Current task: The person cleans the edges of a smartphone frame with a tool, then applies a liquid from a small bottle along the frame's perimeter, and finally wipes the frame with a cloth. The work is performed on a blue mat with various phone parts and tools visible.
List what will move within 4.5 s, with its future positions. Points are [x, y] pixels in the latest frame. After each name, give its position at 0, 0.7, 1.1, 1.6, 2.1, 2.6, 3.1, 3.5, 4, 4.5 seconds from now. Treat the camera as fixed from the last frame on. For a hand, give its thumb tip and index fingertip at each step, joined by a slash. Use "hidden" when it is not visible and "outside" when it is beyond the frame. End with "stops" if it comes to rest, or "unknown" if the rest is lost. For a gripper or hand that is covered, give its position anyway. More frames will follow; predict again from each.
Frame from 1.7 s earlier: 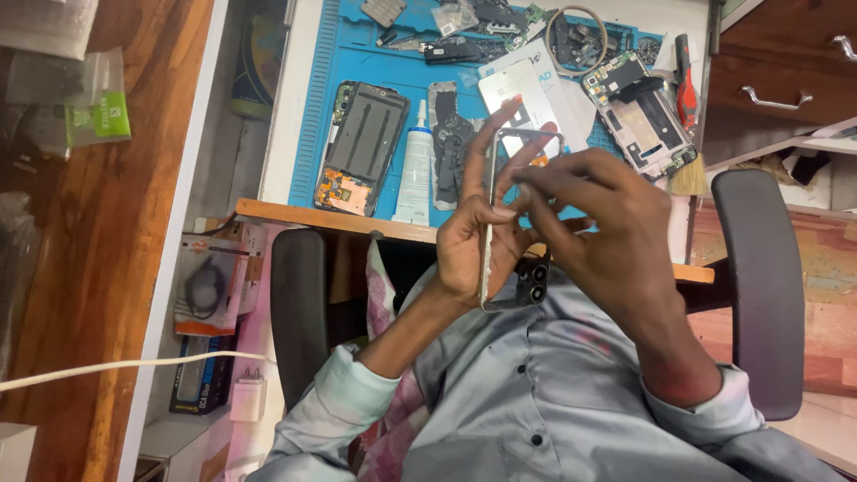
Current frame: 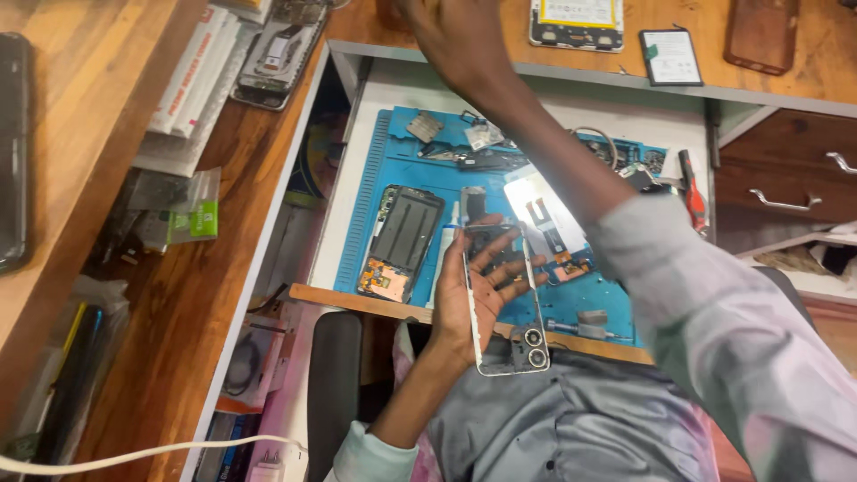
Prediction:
smartphone frame with camera lenses: [505, 299] [500, 296] [520, 328] [529, 345] [534, 346] [536, 348] [533, 348] [538, 345] [523, 337] [516, 327]
clear plastic bottle: hidden [488, 98] [545, 176] [577, 182] [596, 203] [611, 220] [600, 228] [608, 236] [612, 279] [598, 283]
left hand: [456, 233]/[497, 220] [444, 229]/[501, 207] [453, 254]/[515, 237] [459, 258]/[533, 250] [464, 261]/[528, 268] [466, 270]/[531, 257] [459, 268]/[512, 246] [461, 266]/[516, 241] [447, 265]/[509, 237] [441, 258]/[498, 232]
right hand: [420, 17]/[444, 5] [481, 133]/[471, 94] [599, 193]/[549, 202] [564, 196]/[530, 241] [551, 225]/[535, 260] [566, 231]/[571, 302] [557, 253]/[568, 321] [565, 227]/[558, 316] [552, 292]/[572, 387] [553, 293]/[564, 378]

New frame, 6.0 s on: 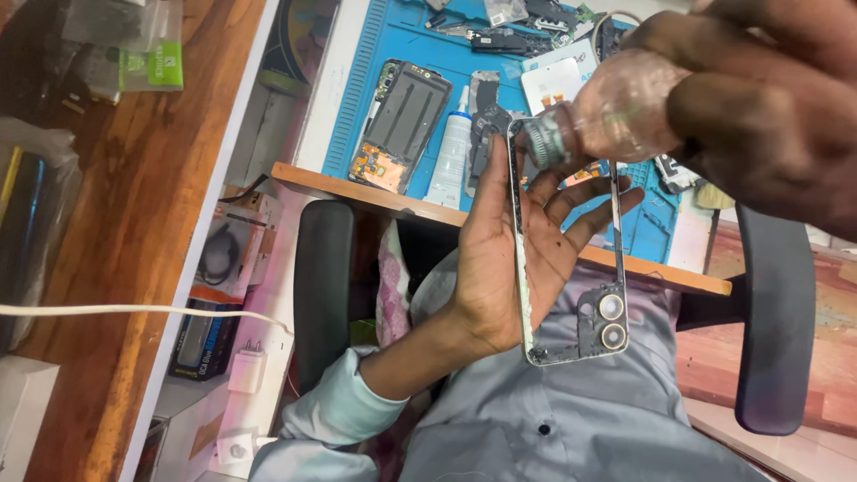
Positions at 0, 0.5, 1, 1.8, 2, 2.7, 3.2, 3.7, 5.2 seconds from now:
smartphone frame with camera lenses: [568, 241] [563, 239] [550, 230] [562, 235] [554, 238] [556, 243] [562, 250] [560, 249] [564, 263]
clear plastic bottle: [683, 87] [699, 138] [710, 209] [809, 109] [782, 167] [763, 144] [762, 141] [761, 191] [752, 102]
left hand: [487, 146]/[573, 138] [486, 142]/[553, 123] [472, 133]/[543, 107] [478, 140]/[558, 117] [469, 145]/[545, 113] [473, 154]/[543, 124] [483, 156]/[559, 138] [480, 157]/[542, 137] [487, 163]/[552, 153]
right hand: [616, 131]/[629, 147] [654, 174]/[640, 208] [635, 223]/[640, 306] [688, 176]/[709, 202] [719, 185]/[744, 196] [705, 178]/[735, 153] [720, 175]/[736, 148] [726, 211]/[737, 204] [706, 140]/[743, 124]

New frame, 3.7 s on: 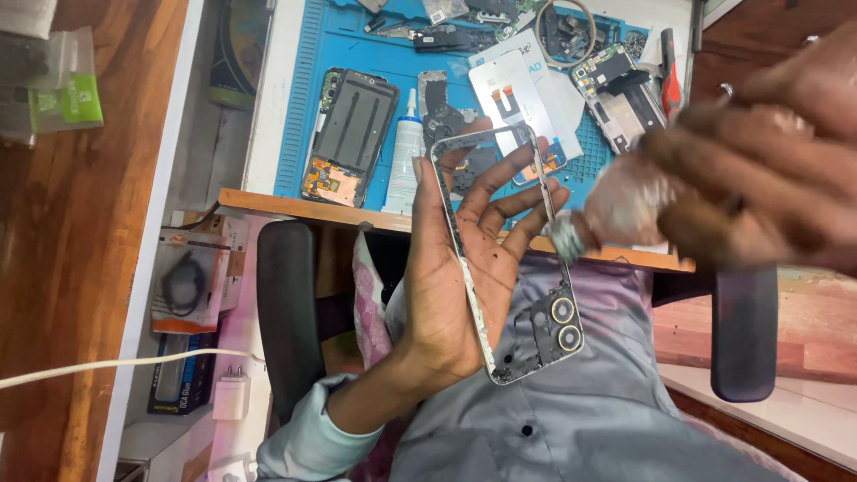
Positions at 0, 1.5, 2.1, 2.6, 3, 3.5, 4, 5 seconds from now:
smartphone frame with camera lenses: [508, 254] [513, 268] [512, 265] [518, 272] [520, 271] [524, 274] [530, 276] [519, 267]
clear plastic bottle: [696, 174] [675, 87] [660, 76] [612, 81] [625, 79] [631, 85] [625, 79] [665, 75]
left hand: [414, 170]/[477, 142] [421, 177]/[489, 157] [421, 176]/[493, 147] [433, 174]/[514, 155] [435, 176]/[510, 151] [445, 175]/[526, 162] [449, 180]/[521, 164] [432, 174]/[524, 148]
right hand: [667, 196]/[674, 190] [639, 128]/[666, 111] [595, 96]/[627, 86] [572, 77]/[613, 73] [579, 77]/[610, 73] [595, 94]/[616, 76] [605, 104]/[607, 86] [624, 99]/[636, 59]

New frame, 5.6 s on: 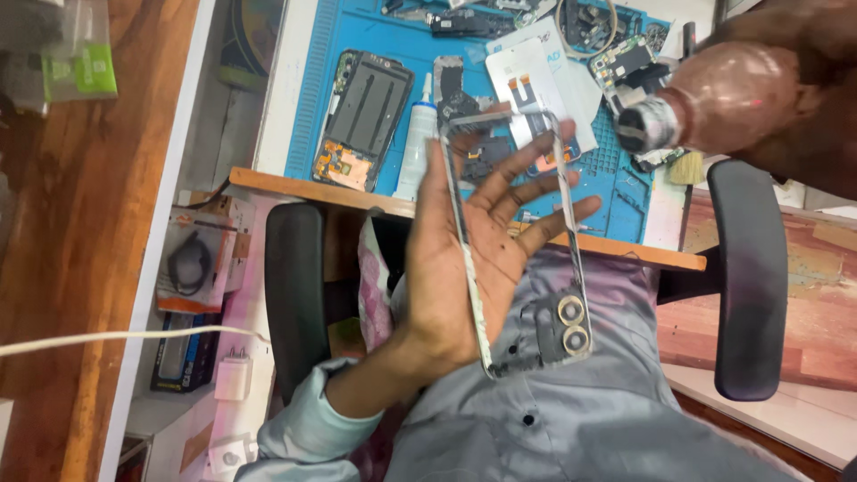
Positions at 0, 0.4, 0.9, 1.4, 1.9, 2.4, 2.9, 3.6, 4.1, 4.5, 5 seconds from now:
smartphone frame with camera lenses: [516, 242] [452, 199] [445, 204] [442, 207] [438, 204] [445, 206] [448, 206] [417, 196] [416, 203] [419, 206] [404, 214]
clear plastic bottle: [737, 96] [709, 171] [710, 182] [712, 159] [718, 166] [716, 162] [713, 179] [692, 171] [686, 159] [700, 152] [683, 182]
small metal scraping tool: hidden hidden hidden hidden hidden [740, 207] [738, 221] [711, 207] [713, 167] stops
left hand: [428, 150]/[506, 115] [338, 136]/[412, 98] [327, 150]/[395, 106] [326, 155]/[392, 102] [316, 155]/[382, 99] [321, 158]/[386, 99] [326, 158]/[388, 102] [300, 187]/[351, 114] [293, 210]/[338, 140] [296, 209]/[347, 150] [289, 255]/[333, 167]
right hand: [652, 135]/[684, 102] [646, 202]/[671, 159] [651, 204]/[677, 192] [645, 200]/[649, 186] [646, 197]/[675, 191] [650, 196]/[676, 191] [639, 194]/[654, 183] [625, 208]/[644, 189] [635, 165]/[649, 164] [632, 168]/[656, 158] [646, 185]/[657, 173]

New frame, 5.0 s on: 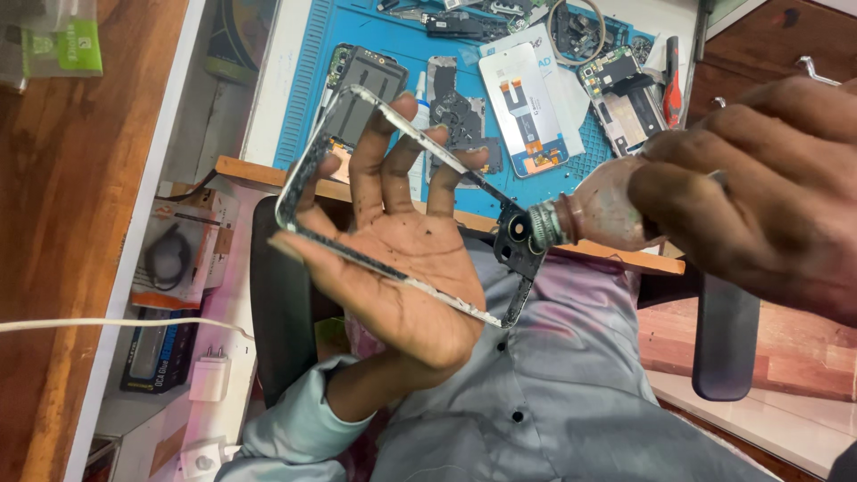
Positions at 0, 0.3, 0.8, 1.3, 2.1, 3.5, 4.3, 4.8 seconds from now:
smartphone frame with camera lenses: [408, 210] [410, 217] [421, 216] [429, 222] [438, 222] [443, 220] [433, 211] [433, 210]
clear plastic bottle: [683, 190] [683, 189] [690, 168] [685, 185] [697, 167] [704, 223] [687, 231] [716, 201]
small metal scraping tool: [711, 179] [701, 180] [703, 181] [705, 182] [750, 149] [692, 289] [653, 298] hidden
left hand: [288, 248]/[338, 159] [286, 267]/[349, 193] [291, 249]/[340, 170] [303, 227]/[361, 171] [305, 215]/[371, 164] [321, 200]/[391, 158] [313, 201]/[384, 158] [306, 200]/[375, 157]
right hand: [645, 191]/[659, 180] [649, 188]/[644, 171] [653, 166]/[673, 161] [645, 199]/[656, 175] [673, 191]/[682, 157] [635, 269]/[648, 262] [599, 278]/[609, 278] [685, 239]/[703, 209]

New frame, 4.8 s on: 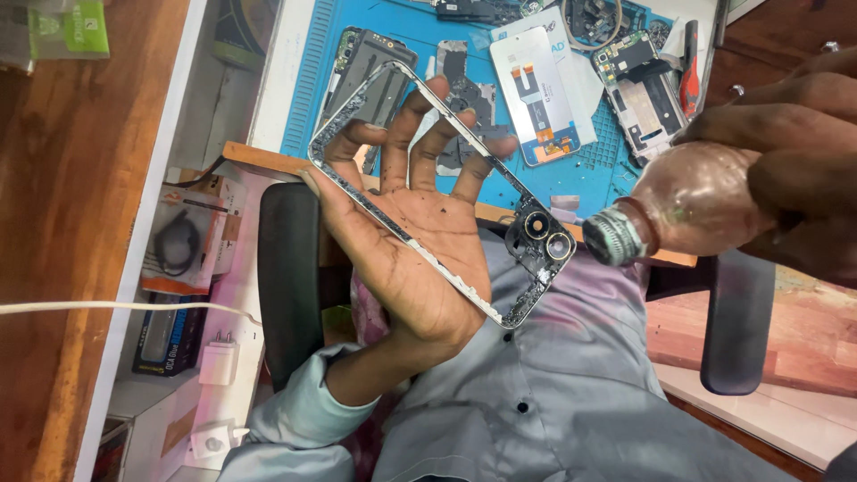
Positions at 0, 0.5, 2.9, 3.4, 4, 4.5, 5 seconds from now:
smartphone frame with camera lenses: [442, 195] [435, 192] [454, 151] [451, 153] [456, 162] [489, 182] [484, 180]
clear plastic bottle: [737, 187] [701, 202] hidden hidden hidden hidden hidden
small metal scraping tool: hidden hidden hidden hidden outside [487, 104] [464, 97]
left hand: [313, 184]/[383, 141] [316, 194]/[385, 149] [365, 77]/[427, 25] [362, 87]/[421, 39] [343, 124]/[412, 66] [377, 135]/[454, 82] [369, 145]/[450, 82]
right hand: [702, 228]/[723, 196] [604, 234]/[615, 214] unknown

